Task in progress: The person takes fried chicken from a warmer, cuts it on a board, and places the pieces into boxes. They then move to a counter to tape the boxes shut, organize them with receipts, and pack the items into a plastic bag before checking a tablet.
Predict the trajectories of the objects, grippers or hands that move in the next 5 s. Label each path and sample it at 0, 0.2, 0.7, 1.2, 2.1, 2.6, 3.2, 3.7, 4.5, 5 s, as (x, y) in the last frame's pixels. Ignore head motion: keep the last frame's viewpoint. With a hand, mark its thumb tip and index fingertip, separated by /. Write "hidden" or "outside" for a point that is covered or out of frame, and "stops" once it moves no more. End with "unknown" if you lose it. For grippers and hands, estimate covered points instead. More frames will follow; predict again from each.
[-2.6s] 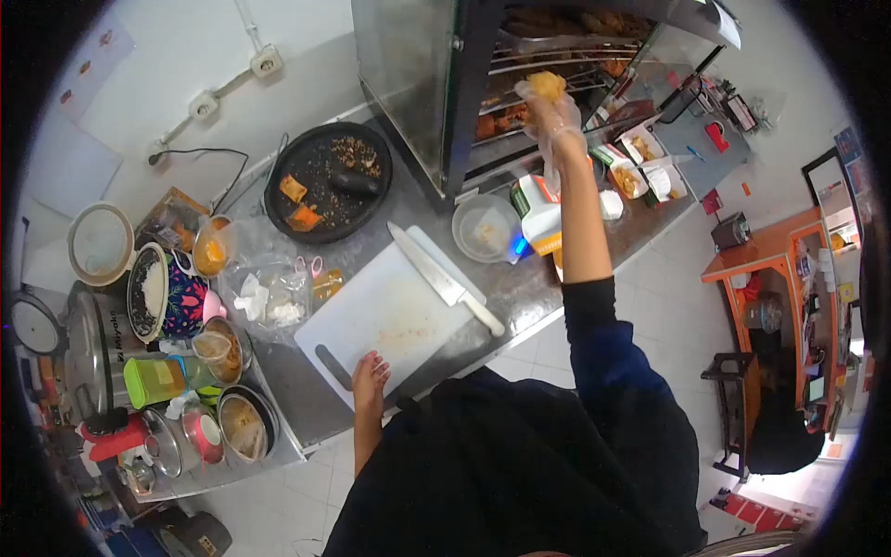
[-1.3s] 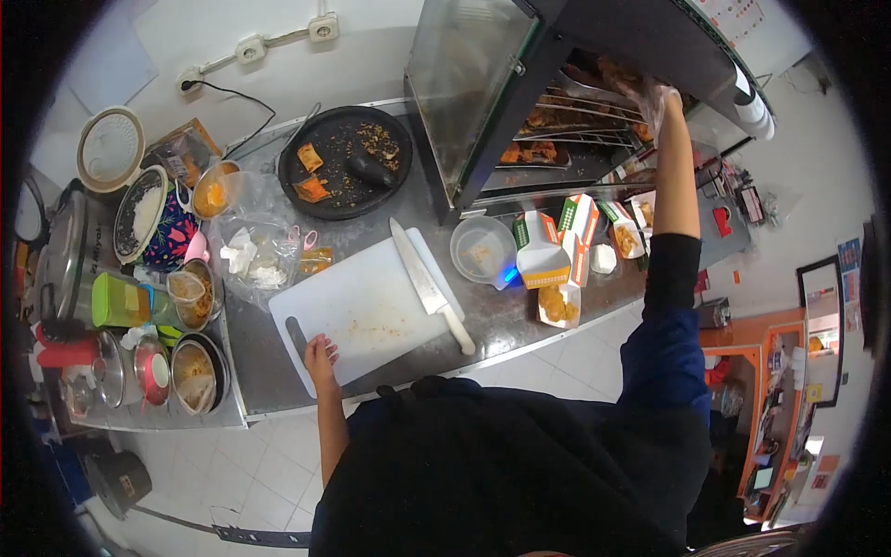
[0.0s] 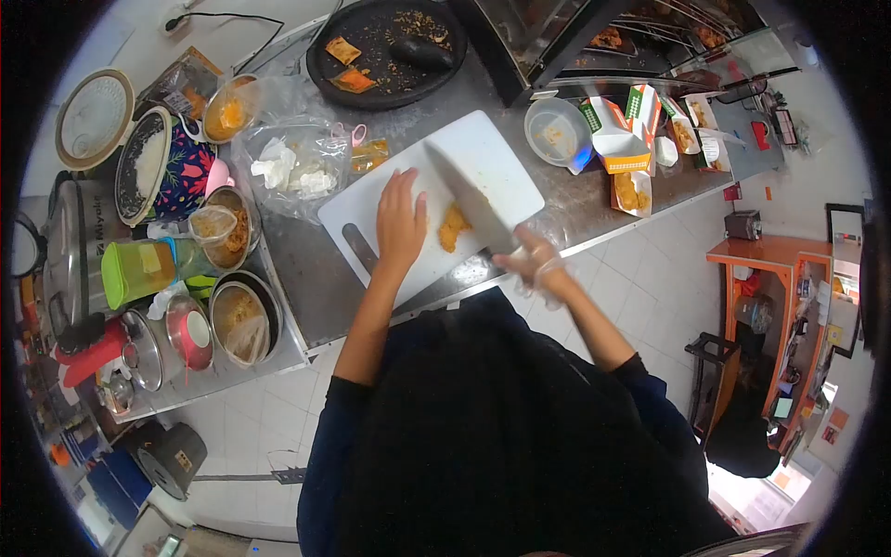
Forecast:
white-handled kitchen knife: (476, 212) (465, 234) (479, 224) (484, 217) (516, 166) (543, 173) stops
fried chicken cutlet: (454, 226) (454, 226) (454, 226) (454, 226) (454, 226) (482, 200) (697, 186) (598, 155) (466, 113) (466, 113)
orange, green and white takeaway box: (613, 135) (613, 135) (613, 135) (613, 135) (613, 135) (613, 135) (627, 138) (594, 127) (439, 108) (439, 108)
left hand: (424, 194)/(417, 174) (448, 204)/(442, 181) (448, 189)/(443, 165) (460, 168)/(461, 144) (424, 138)/(413, 118) (375, 185)/(368, 173) (624, 163)/(614, 156) (587, 167)/(575, 156) (472, 144)/(461, 146) (479, 173)/(472, 172)
right hand: (499, 260)/(515, 248) (495, 267)/(507, 262) (499, 246)/(509, 246) (497, 238)/(506, 243) (518, 192)/(532, 190) (469, 205)/(477, 186) (710, 170)/(699, 166) (703, 105)/(706, 85) outside outside

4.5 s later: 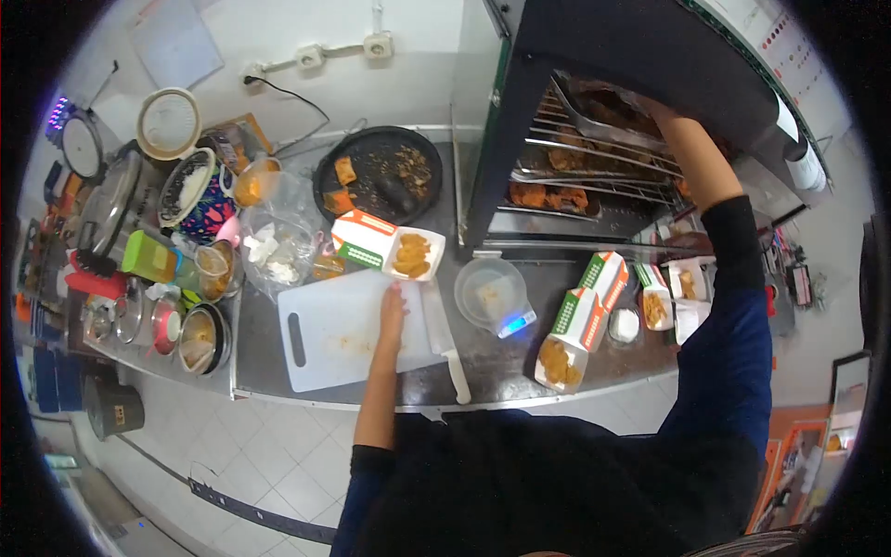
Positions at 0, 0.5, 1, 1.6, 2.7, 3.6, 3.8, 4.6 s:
white-handled kitchen knife: (443, 334) (443, 334) (443, 334) (443, 334) (354, 355) (381, 332) (393, 338) (420, 327)
fried chicken cutlet: hidden hidden (699, 132) (479, 303) (372, 333) stops
left hand: (395, 286)/(398, 285) (386, 313)/(392, 310) (357, 345)/(365, 342) (304, 326)/(316, 324) (329, 338)/(345, 318) (354, 311)/(367, 286) (364, 312)/(376, 288) (373, 266)/(379, 264)
right hand: (628, 92)/(632, 86) (674, 109)/(681, 109) (704, 133)/(703, 140) (512, 308)/(516, 297) (376, 393)/(385, 391) (390, 352)/(405, 357) (404, 360)/(413, 365) (422, 354)/(440, 361)

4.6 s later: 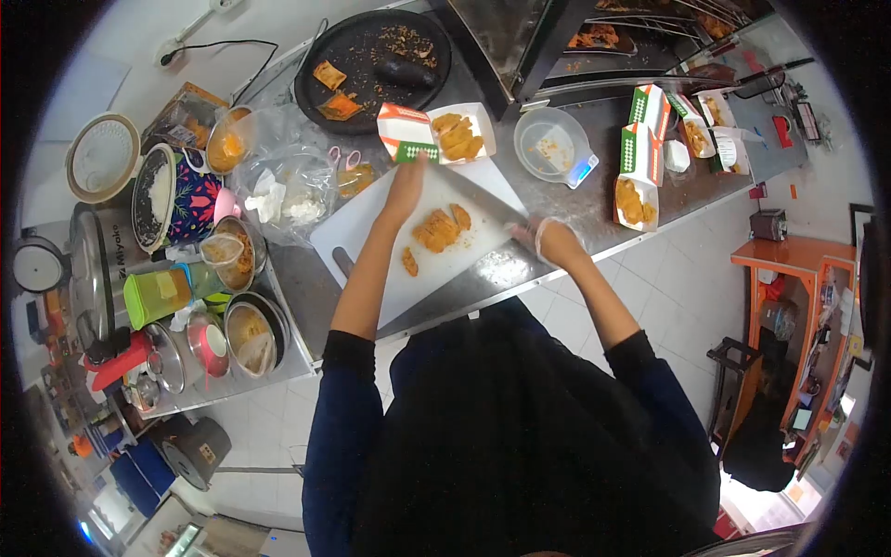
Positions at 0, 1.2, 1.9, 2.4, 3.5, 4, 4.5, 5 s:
white-handled kitchen knife: (490, 203) (519, 208) stops
fried chicken cutlet: (457, 136) (457, 136) (457, 136) (457, 136) (450, 160) (462, 184) (708, 186) (774, 177)
fried chicken cutlet: (439, 231) (675, 213) (659, 151) stops
orange, green and white takeaway box: (436, 134) (447, 127) (447, 127) (447, 127) (418, 150) (430, 163) (714, 156) (776, 161)
orange, green and white takeaway box: (638, 180) (638, 180) (638, 180) (638, 180) (647, 145) (641, 132) (709, 238) (785, 245)
orange, green and white takeaway box: (647, 107) (647, 107) (647, 107) (647, 107) hidden (629, 162) hidden hidden
left hand: (421, 154)/(421, 152) (626, 173)/(606, 150) (675, 199)/(649, 156) (377, 65)/(363, 72) (416, 177)/(402, 170) (423, 195)/(399, 187) (710, 158)/(696, 151) (775, 163)/(769, 162)
right hand: (511, 231)/(528, 232) (684, 211)/(676, 191) (691, 140)/(692, 123) (609, 193)/(600, 176) (670, 173)/(665, 175) (659, 155)/(653, 164) (722, 261)/(712, 265) (787, 267)/(780, 272)

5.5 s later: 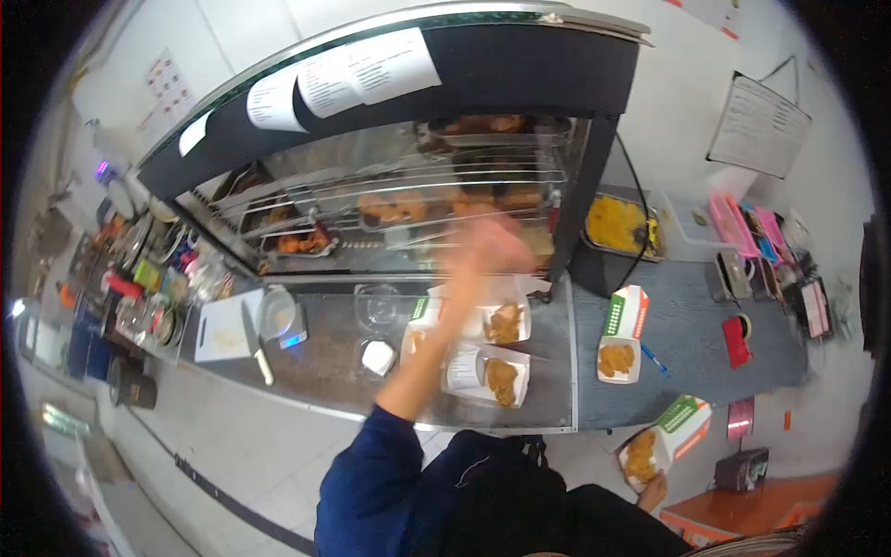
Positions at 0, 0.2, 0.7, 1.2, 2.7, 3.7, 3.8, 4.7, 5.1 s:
fried chicken cutlet: (615, 359) (615, 359) (615, 359) (615, 359) (615, 359) (646, 359) hidden hidden hidden
orange, green and white takeaway box: (621, 336) (621, 336) (621, 336) (621, 336) (621, 336) (650, 366) (640, 371) (629, 363) (640, 365)
orange, green and white takeaway box: (663, 441) (697, 408) (702, 331) (696, 355) (712, 341) stops
orange, green and white takeaway box: hidden hidden (701, 342) (694, 302) stops
white paper order receipt: (194, 134) (202, 124) (487, 200) (724, 270) (658, 367) (671, 350) stops
blue pen: (654, 359) (654, 359) (654, 359) (654, 359) (675, 390) (673, 364) stops
left hand: (529, 261)/(548, 244) (239, 96)/(219, 82) (517, 233)/(505, 185) (738, 292)/(726, 258) (660, 385)/(656, 358) (659, 387)/(652, 379) (641, 359)/(632, 364) (616, 348)/(615, 350) (654, 340)/(644, 343)
right hand: (662, 467)/(652, 470) (698, 438)/(694, 439) (719, 342)/(717, 351) (718, 344)/(712, 346) (671, 379)/(671, 377) (674, 375)/(674, 362) (656, 361)/(656, 349) (652, 350)/(649, 345) (659, 339)/(651, 338)

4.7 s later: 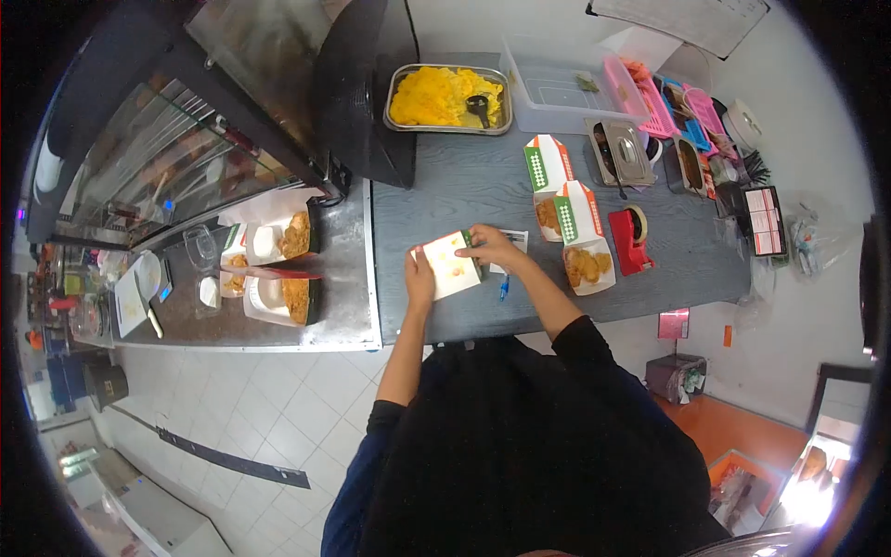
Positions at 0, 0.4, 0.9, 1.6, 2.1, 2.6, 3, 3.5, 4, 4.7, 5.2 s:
orange, green and white takeaway box: (448, 265) (459, 269) (565, 293) (631, 315) (656, 323) (670, 273) (690, 270) stops
orange, green and white takeaway box: (583, 240) (583, 240) (583, 240) (583, 240) (583, 240) (586, 244) (613, 298) (582, 295) stops
left hand: (418, 250)/(424, 251) (446, 246)/(444, 246) (567, 262)/(561, 264) (640, 281)/(634, 278) (672, 294)/(666, 288) (613, 231)/(607, 197) (636, 330)/(642, 315) (574, 279)/(574, 287) (568, 275)/(570, 276) (562, 275)/(561, 274) (577, 278)/(556, 281)
right hand: (456, 255)/(463, 246) (472, 240)/(467, 236) (648, 253)/(644, 257) (634, 292)/(630, 302) (663, 312)/(632, 317) (686, 288)/(679, 283) (668, 292)/(670, 282) (598, 285)/(602, 272) (597, 286)/(590, 272) (600, 290)/(597, 275) (597, 281)/(600, 267)

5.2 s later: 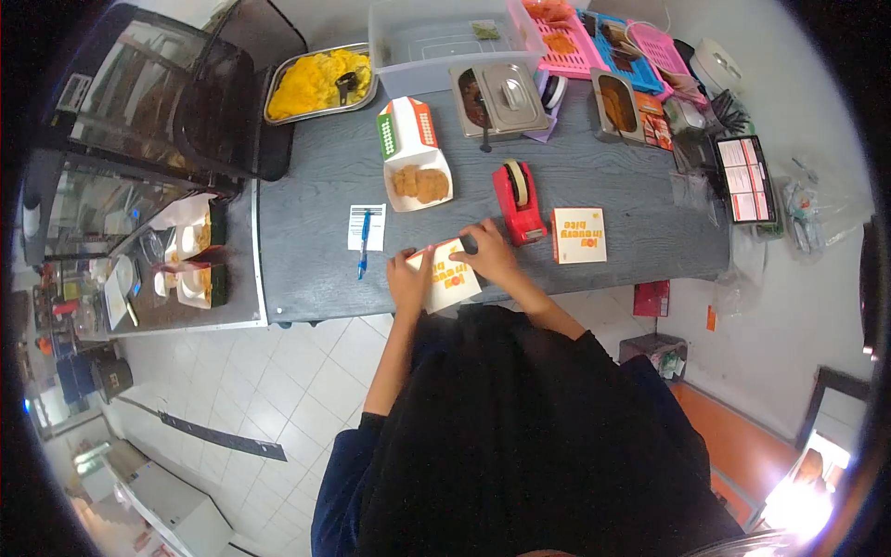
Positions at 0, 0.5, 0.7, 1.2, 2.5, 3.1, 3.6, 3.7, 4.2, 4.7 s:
fried chicken cutlet: (419, 184) (419, 184) (419, 184) (419, 184) (437, 188) (409, 176) (424, 212) (428, 222) (416, 251) hidden
orange, green and white takeaway box: (445, 276) (447, 273) (445, 274) (450, 298) (593, 238) stops
orange, green and white takeaway box: (414, 155) (414, 155) (414, 155) (414, 155) (415, 157) (422, 156) (424, 197) (436, 223) (428, 257) (432, 259)
left hand: (429, 251)/(410, 256) (427, 250)/(417, 252) (418, 245)/(419, 250) (450, 254)/(453, 247) (439, 137)/(398, 112) (464, 128)/(430, 111) (449, 210)/(448, 202) (459, 246)/(455, 234) (422, 286)/(408, 285) (397, 248)/(412, 247)
right hand: (458, 254)/(466, 237) (541, 226)/(537, 230) (546, 246)/(538, 249) (510, 261)/(505, 271) (615, 244)/(640, 237) (497, 224)/(493, 204) (503, 216)/(503, 187) (480, 219)/(480, 178) (458, 275)/(466, 251) (441, 244)/(452, 226)

